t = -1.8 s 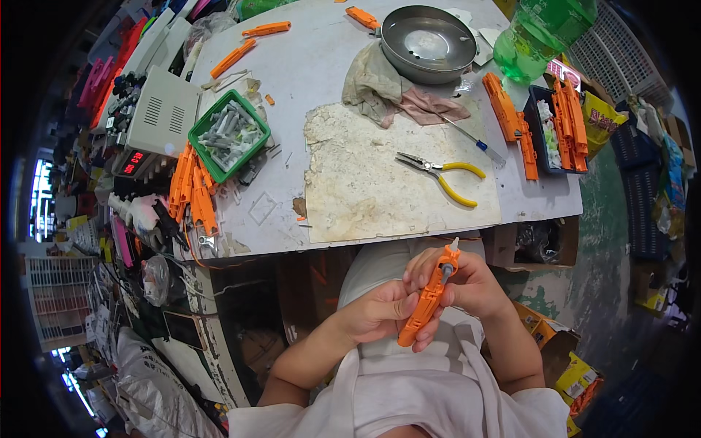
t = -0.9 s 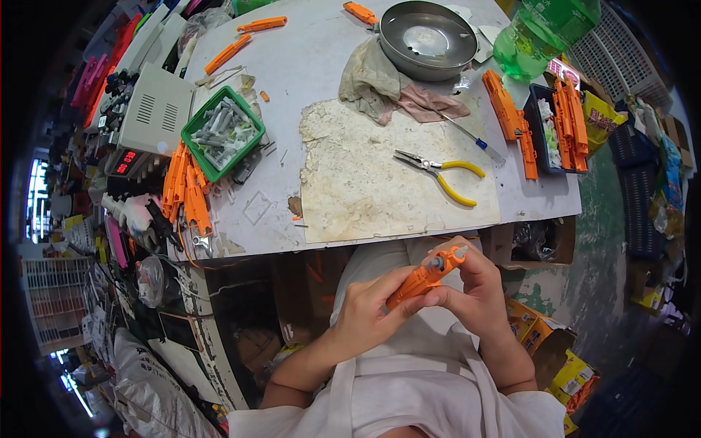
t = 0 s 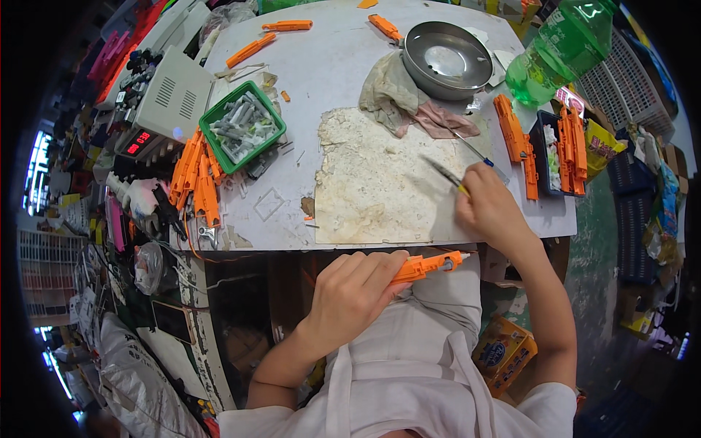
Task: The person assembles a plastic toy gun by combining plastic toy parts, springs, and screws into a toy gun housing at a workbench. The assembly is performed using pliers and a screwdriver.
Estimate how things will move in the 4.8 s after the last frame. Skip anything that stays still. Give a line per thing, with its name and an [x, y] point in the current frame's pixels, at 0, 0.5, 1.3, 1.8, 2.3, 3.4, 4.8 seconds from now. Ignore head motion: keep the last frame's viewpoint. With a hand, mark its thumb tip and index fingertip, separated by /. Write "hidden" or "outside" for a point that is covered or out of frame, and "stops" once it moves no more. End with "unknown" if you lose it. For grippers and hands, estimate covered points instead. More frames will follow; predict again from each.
orange toy gun housing: [419, 267] [410, 263] [405, 274] [400, 276] [399, 273] [415, 293] [395, 287]
yellow-handled pliers: [455, 181] [478, 262] [463, 275] [450, 276] [445, 272] [459, 281] [443, 267]
left hand: [402, 286]/[400, 255] [399, 285]/[397, 253] [393, 291]/[391, 266] [385, 290]/[383, 272] [386, 286]/[382, 270] [393, 294]/[394, 283] [383, 296]/[380, 277]
right hand: [457, 197]/[465, 187] [496, 280]/[505, 267] [488, 284]/[494, 260] [478, 280]/[484, 259] [474, 274]/[480, 259] [482, 283]/[479, 255] [464, 270]/[469, 259]

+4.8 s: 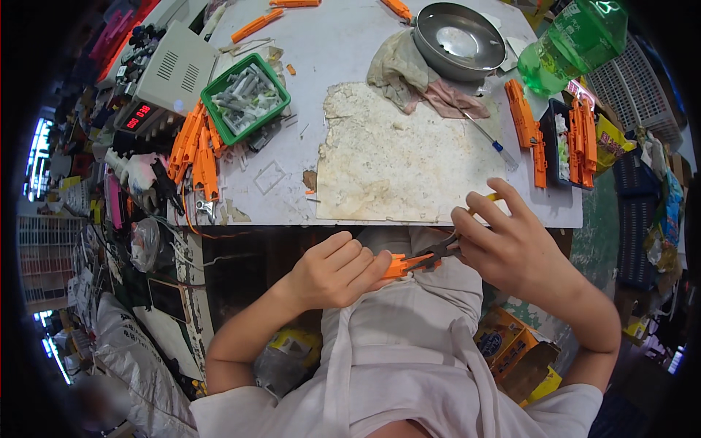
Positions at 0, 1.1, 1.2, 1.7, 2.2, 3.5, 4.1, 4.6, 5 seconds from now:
orange toy gun housing: [396, 266] [424, 242] [428, 243] [418, 239] [405, 211] [414, 226] [421, 230] stops
yellow-handled pliers: [448, 247] [477, 164] stops
screwdriver with clear and blue handle: [491, 140] [491, 140] [491, 140] [491, 140] [491, 140] [491, 140] [493, 197] [482, 222] [480, 222]
yellow wired test plug: hidden hidden hidden [496, 243] [435, 267] hidden hidden hidden hidden
left hand: [384, 275]/[382, 256] [416, 245]/[427, 222] [420, 248]/[431, 222] [413, 260]/[422, 223] [419, 233]/[402, 195] [413, 241]/[417, 217] [421, 250]/[422, 220] [421, 256]/[421, 215] [421, 256]/[422, 217]
right hand: [469, 251]/[474, 241] [505, 251]/[503, 246] [494, 238]/[489, 235] [499, 233]/[497, 229] [398, 270]/[429, 249] [494, 223]/[507, 208] [491, 196]/[484, 190] [490, 218]/[473, 229] [483, 233]/[478, 219]

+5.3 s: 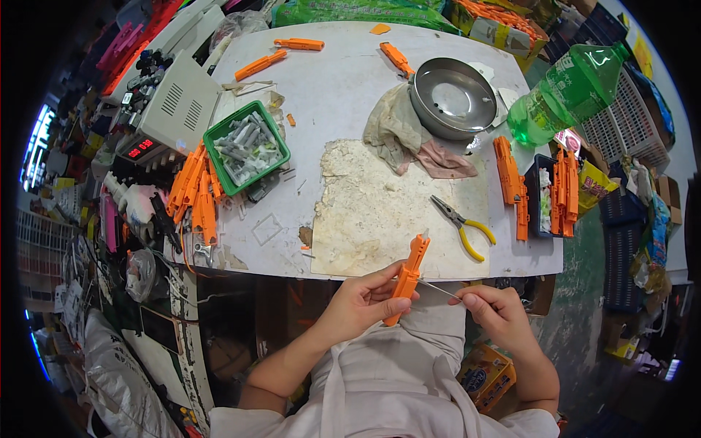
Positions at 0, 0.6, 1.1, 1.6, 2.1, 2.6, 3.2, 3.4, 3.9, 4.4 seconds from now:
orange toy gun housing: [407, 279] [408, 284] [402, 271] [398, 270] [409, 266] [386, 264] [383, 266] [383, 262] [389, 265] [385, 269]
screwdriver with clear and blue handle: [456, 297] [454, 305] [444, 311] [444, 308] [465, 218] [438, 266] [442, 274] [441, 274] [439, 278] [437, 280]
left hand: [405, 305]/[405, 261] [405, 311]/[404, 268] [397, 288]/[400, 254] [394, 290]/[399, 257] [399, 289]/[395, 245] [374, 272]/[379, 237] [375, 275]/[388, 246] [373, 271]/[383, 244] [370, 277]/[385, 248] [376, 277]/[383, 254]
right hand: [463, 298]/[452, 300] [456, 315]/[456, 305] [449, 315]/[440, 310] [462, 323]/[455, 309] [445, 230]/[439, 232] [448, 279]/[442, 259] [451, 290]/[448, 271] [449, 291]/[446, 272] [444, 292]/[441, 271] [444, 295]/[439, 276]

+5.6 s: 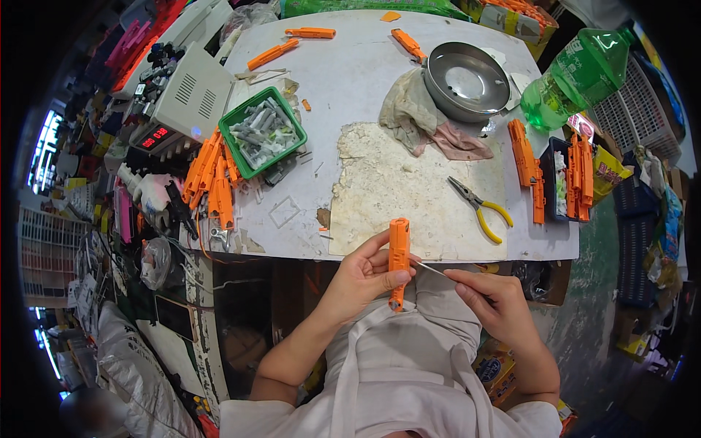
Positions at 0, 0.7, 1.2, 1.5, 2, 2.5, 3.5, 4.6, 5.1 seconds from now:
orange toy gun housing: [399, 263] [417, 261] [401, 250] [405, 252] [407, 248] [410, 246] [406, 223] [403, 221] [409, 225]
orange housing cover half: hidden hidden hidden hidden hidden hidden [405, 220] [436, 171] [436, 171]
screwdriver with clear and blue handle: [448, 277] [467, 286] [452, 278] [447, 285] [456, 293] [450, 295] [498, 184] stops
left hand: [405, 275]/[400, 229] [419, 287]/[412, 241] [411, 261]/[407, 230] [410, 255]/[412, 233] [410, 252]/[411, 227] [413, 253]/[414, 231] [355, 226]/[339, 192] [372, 240]/[371, 222] [372, 240]/[371, 221]
right hand: [457, 292]/[448, 272] [467, 294]/[456, 285] [465, 293]/[455, 274] [457, 302]/[451, 282] [462, 302]/[456, 288] [470, 317]/[449, 293] [419, 235]/[417, 210] [438, 247]/[449, 223] [459, 242]/[467, 237]

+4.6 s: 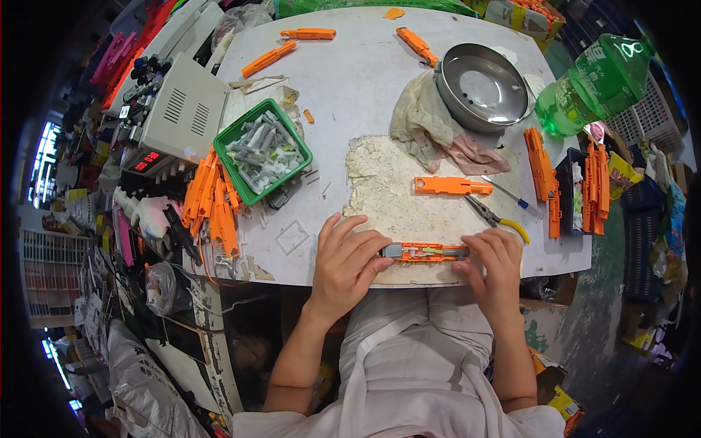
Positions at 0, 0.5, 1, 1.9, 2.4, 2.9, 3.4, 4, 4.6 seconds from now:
small grey block part: [392, 251] [392, 251] [390, 254] [260, 159] [277, 198] [313, 252] hidden hidden hidden
grey tube part with green tip: [455, 253] [463, 250] [469, 248] [517, 262] [540, 269] [485, 263] [473, 289] [540, 284] [555, 286]
left hand: [386, 262]/[385, 244] [386, 262]/[385, 244] [385, 263]/[381, 246] [259, 173]/[247, 159] [276, 208]/[265, 196] [335, 249]/[322, 226] [443, 283]/[443, 276] [498, 240]/[487, 230] [551, 239]/[554, 216]
right hand: [454, 266]/[465, 242] [475, 260]/[483, 255] [481, 254]/[484, 255] [529, 255]/[531, 263] [525, 257]/[526, 263] [498, 272]/[503, 271] [485, 294]/[495, 290] [549, 291]/[542, 297] [559, 294]/[551, 298]

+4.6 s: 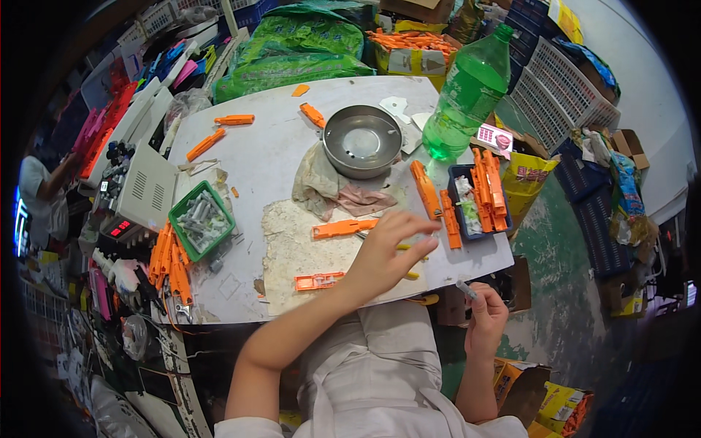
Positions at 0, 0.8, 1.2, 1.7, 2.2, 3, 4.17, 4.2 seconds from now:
orange toy gun housing: [322, 281] [322, 281] [325, 284] [333, 281] [341, 284] [320, 283] [331, 284] [331, 284]
left hand: [434, 249]/[436, 230] [200, 220]/[188, 207] [288, 288]/[283, 274] [330, 290]/[328, 283] [332, 288]/[332, 277] [271, 243]/[264, 238] [320, 289]/[319, 280] [319, 290]/[319, 281]
right hand: [470, 296]/[466, 302] [371, 299]/[372, 294] [367, 288]/[370, 269] [350, 291]/[348, 272] stops

